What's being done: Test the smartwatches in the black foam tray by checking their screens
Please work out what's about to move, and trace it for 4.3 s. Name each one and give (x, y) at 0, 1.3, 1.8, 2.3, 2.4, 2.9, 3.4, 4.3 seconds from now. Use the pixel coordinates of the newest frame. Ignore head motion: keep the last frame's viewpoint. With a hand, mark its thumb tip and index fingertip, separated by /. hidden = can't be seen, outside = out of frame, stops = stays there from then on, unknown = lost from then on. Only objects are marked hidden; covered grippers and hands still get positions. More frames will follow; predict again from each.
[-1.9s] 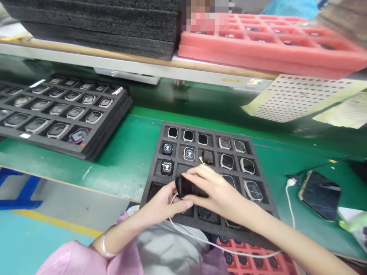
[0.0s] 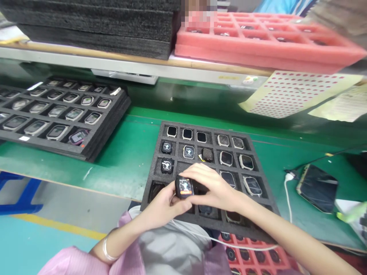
black charging dock with white cable: hidden hidden hidden hidden hidden (197, 193) (210, 199) hidden
black smartwatch: (185, 186) (185, 174) stops
purple smartwatch: hidden (195, 187) (194, 191) (194, 193) (194, 193) (209, 179) (206, 179) (206, 179)
silver smartwatch: (228, 179) (228, 179) (228, 179) (228, 179) (228, 179) (228, 180) (228, 181) (207, 199)
left hand: (191, 200)/(192, 190) (208, 201)/(204, 191) (202, 194)/(198, 198) (201, 195)/(197, 199) (202, 195)/(198, 198) (208, 199)/(204, 202) (223, 217)/(219, 204) (217, 204)/(211, 207)
right hand: (184, 197)/(180, 176) (199, 197)/(192, 182) (200, 200)/(191, 184) (197, 207)/(190, 182) (197, 206)/(190, 182) (210, 187)/(207, 170) (230, 188)/(224, 177) (209, 211)/(202, 193)

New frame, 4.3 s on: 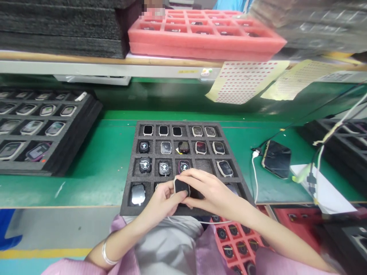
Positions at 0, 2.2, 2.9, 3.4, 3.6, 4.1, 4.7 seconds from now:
black charging dock with white cable: hidden (206, 199) hidden hidden hidden hidden (202, 190)
silver smartwatch: (182, 187) (204, 169) stops
silver smartwatch: (225, 168) (232, 184) (199, 191) (199, 196) (199, 196) (207, 194) (227, 170)
black smartwatch: (232, 190) (232, 190) hidden hidden hidden hidden (234, 198)
left hand: (189, 189)/(186, 193) (223, 217)/(213, 201) (211, 196)/(204, 199) (211, 200)/(204, 202) (210, 200)/(205, 201) (216, 205)/(212, 202) (212, 200)/(210, 193)
right hand: (184, 198)/(176, 182) (233, 199)/(228, 178) (204, 202)/(196, 185) (204, 207)/(197, 185) (204, 206)/(198, 184) (214, 204)/(208, 180) (238, 206)/(232, 192)

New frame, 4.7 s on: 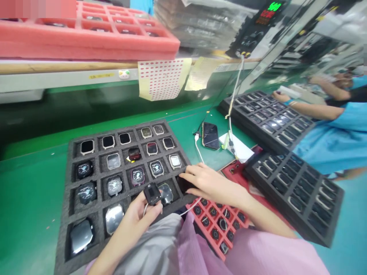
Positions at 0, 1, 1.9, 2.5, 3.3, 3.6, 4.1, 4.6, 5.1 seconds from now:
black smartwatch: (185, 183) (155, 193) (152, 196) (153, 197) (185, 177) (175, 188) (180, 183) (186, 178) (186, 178)
green-edged smartwatch: (165, 193) (165, 193) (165, 193) (165, 193) (165, 193) (165, 193) (167, 189) (153, 194) (152, 201)
left hand: (161, 201)/(162, 191) (160, 201)/(161, 189) (156, 199)/(158, 200) (157, 201)/(161, 197) (164, 210)/(163, 202) (160, 206)/(159, 197) (165, 208)/(162, 200) (160, 199)/(162, 193) (157, 205)/(157, 208)
right hand: (187, 189)/(181, 178) (156, 206)/(150, 187) (152, 205)/(145, 188) (152, 209)/(146, 191) (184, 189)/(181, 173) (178, 200)/(171, 187) (169, 199)/(163, 183) (156, 201)/(148, 188) (152, 211)/(148, 194)

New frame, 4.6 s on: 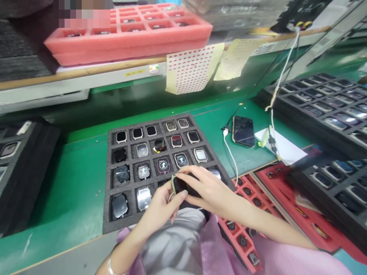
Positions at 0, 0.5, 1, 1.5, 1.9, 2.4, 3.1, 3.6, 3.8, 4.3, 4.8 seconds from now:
black charging dock with white cable: hidden hidden hidden (152, 189) (144, 186) (147, 190) (140, 189) (140, 199) (141, 192) (133, 197) (132, 206)
green-edged smartwatch: (179, 186) (178, 192) (180, 195) (192, 184) hidden hidden hidden hidden (177, 185) stops
black smartwatch with yellow tab: hidden hidden hidden (165, 192) (161, 193) (149, 194) (149, 188) (153, 204) (153, 210) (149, 209) (149, 209)
left hand: (187, 190)/(188, 186) (184, 196)/(184, 199) (186, 198)/(185, 202) (153, 186)/(163, 191) (143, 188)/(152, 198) (158, 197)/(163, 182) (157, 198)/(151, 185) (157, 204)/(151, 200) (160, 208)/(149, 194) (157, 207)/(143, 195) (153, 207)/(146, 204)
right hand: (182, 192)/(175, 179) (180, 200)/(176, 184) (180, 204)/(177, 185) (196, 189)/(190, 174) (167, 193)/(159, 186) (160, 195)/(148, 185) (157, 184)/(155, 169) (162, 202)/(150, 192) (165, 216)/(150, 197) (160, 216)/(149, 193) (161, 215)/(149, 193)

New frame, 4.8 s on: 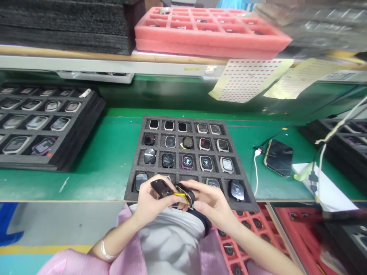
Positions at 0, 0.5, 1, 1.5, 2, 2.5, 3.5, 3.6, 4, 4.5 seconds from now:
black charging dock with white cable: (161, 188) (166, 196) (170, 192) (176, 177) hidden hidden hidden hidden hidden hidden
black smartwatch with yellow tab: (185, 195) (189, 207) (193, 202) (197, 177) (180, 182) (182, 183) (186, 182) (185, 182) (186, 184) (189, 184)
left hand: (181, 196)/(174, 191) (186, 209)/(174, 199) (189, 202)/(174, 193) (188, 203)/(188, 180) (190, 188)/(188, 184) (190, 188)/(188, 184) (194, 187)/(188, 191) (193, 188)/(188, 192) (193, 191)/(192, 191) (199, 201)/(196, 190)
right hand: (194, 205)/(184, 182) (198, 220)/(185, 196) (203, 207)/(188, 192) (201, 186)/(199, 164) (185, 190)/(178, 176) (188, 191)/(180, 175) (190, 191)/(183, 171) (189, 192)/(183, 171) (188, 196)/(183, 174) (193, 194)/(188, 174)

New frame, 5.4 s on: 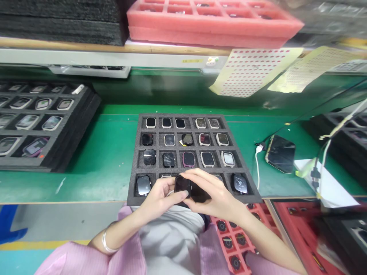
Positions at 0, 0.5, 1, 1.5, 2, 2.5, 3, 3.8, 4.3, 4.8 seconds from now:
left hand: (190, 192)/(191, 192) (191, 188)/(188, 191) (189, 182)/(187, 191) (190, 193)/(192, 194) (185, 197)/(184, 201) (190, 195)/(190, 194) (190, 196)/(191, 193) (192, 197)/(192, 188) (189, 193)/(187, 194) (189, 194)/(190, 193)
right hand: (186, 193)/(181, 176) (190, 191)/(185, 174) (189, 192)/(183, 175) (186, 199)/(181, 178) (189, 202)/(180, 180) (184, 200)/(179, 177) (185, 200)/(181, 178) (188, 198)/(183, 177) (182, 198)/(178, 178) (181, 200)/(178, 178)

